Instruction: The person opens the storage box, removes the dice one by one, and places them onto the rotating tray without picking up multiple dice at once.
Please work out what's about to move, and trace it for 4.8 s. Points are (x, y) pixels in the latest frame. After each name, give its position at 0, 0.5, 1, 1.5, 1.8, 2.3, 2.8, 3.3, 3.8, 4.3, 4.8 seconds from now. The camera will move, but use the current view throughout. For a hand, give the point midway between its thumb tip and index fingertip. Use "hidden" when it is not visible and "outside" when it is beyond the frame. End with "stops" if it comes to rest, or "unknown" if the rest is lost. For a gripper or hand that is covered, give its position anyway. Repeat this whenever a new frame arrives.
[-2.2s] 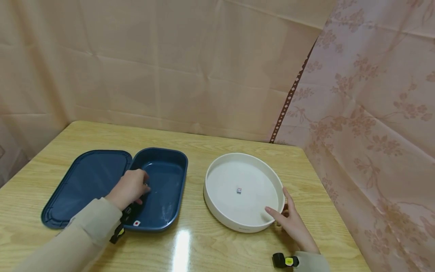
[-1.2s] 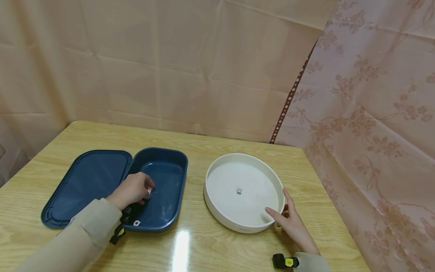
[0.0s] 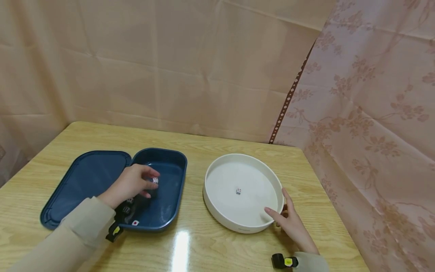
small white die: (155, 181) (155, 184) (154, 185) (160, 180) (167, 175) (181, 173) (192, 178) (202, 179) (213, 181) (225, 190) (231, 195)
left hand: (159, 182) (160, 186) (158, 187) (165, 181) (171, 175) (184, 174) (196, 178) (206, 179) (217, 182) (230, 190) (235, 195)

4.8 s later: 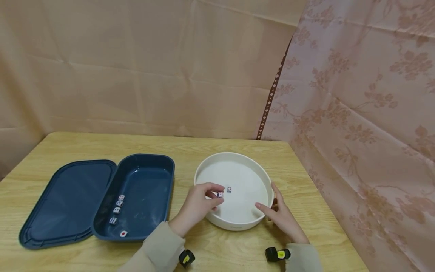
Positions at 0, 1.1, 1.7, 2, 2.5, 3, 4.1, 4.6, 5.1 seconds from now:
small white die: (220, 195) (228, 195) hidden hidden hidden hidden (225, 203) stops
left hand: (225, 195) (233, 196) (232, 196) (234, 195) (236, 192) (235, 193) (189, 185) (161, 182) (146, 195)

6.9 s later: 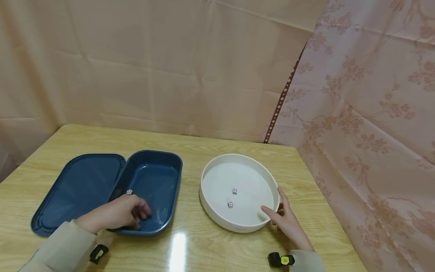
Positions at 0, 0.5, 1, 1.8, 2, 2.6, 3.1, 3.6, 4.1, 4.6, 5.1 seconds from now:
small white die: (139, 222) (144, 220) (151, 204) (169, 189) (175, 191) (193, 189) (208, 190) (217, 190) (224, 186) (228, 186) (229, 189)
left hand: (144, 221) (148, 218) (155, 204) (171, 188) (176, 188) (195, 188) (209, 189) (219, 191) (227, 186) (230, 185) (231, 188)

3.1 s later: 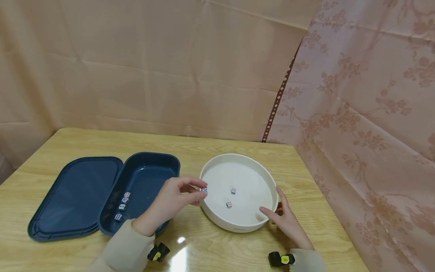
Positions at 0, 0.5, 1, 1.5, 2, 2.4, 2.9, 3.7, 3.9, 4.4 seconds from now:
small white die: (205, 190) (213, 191) (221, 187) (225, 186) (226, 189) (227, 190) (226, 198) stops
left hand: (207, 190) (217, 191) (225, 186) (228, 185) (229, 188) (230, 189) (230, 190) (235, 190) (237, 190) (227, 190)

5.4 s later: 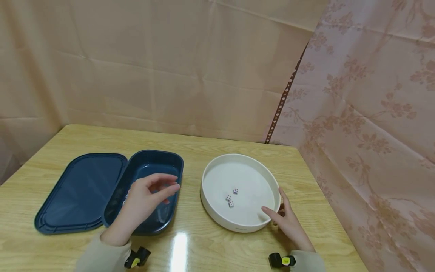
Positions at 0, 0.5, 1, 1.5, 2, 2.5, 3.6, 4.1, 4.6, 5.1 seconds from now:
small white die: (122, 213) (122, 213) (122, 213) (122, 213) (122, 213) (122, 213) (122, 212) (124, 209) (126, 206) (129, 204)
left hand: (179, 182) (159, 181) (139, 185) (131, 189) (124, 199) (124, 207) (124, 215) (125, 211) (129, 205) (131, 208)

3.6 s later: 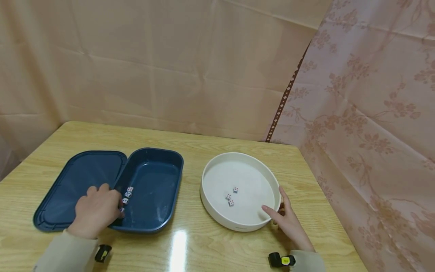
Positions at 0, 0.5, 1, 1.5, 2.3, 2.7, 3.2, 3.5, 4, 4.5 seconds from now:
small white die: (122, 210) (124, 207) (126, 205) (128, 202) (138, 190) (145, 186) (155, 181) (164, 177) (182, 176) (199, 177)
left hand: (123, 214) (124, 210) (128, 203) (130, 207) (140, 194) (148, 188) (159, 182) (168, 177) (184, 177) (200, 178)

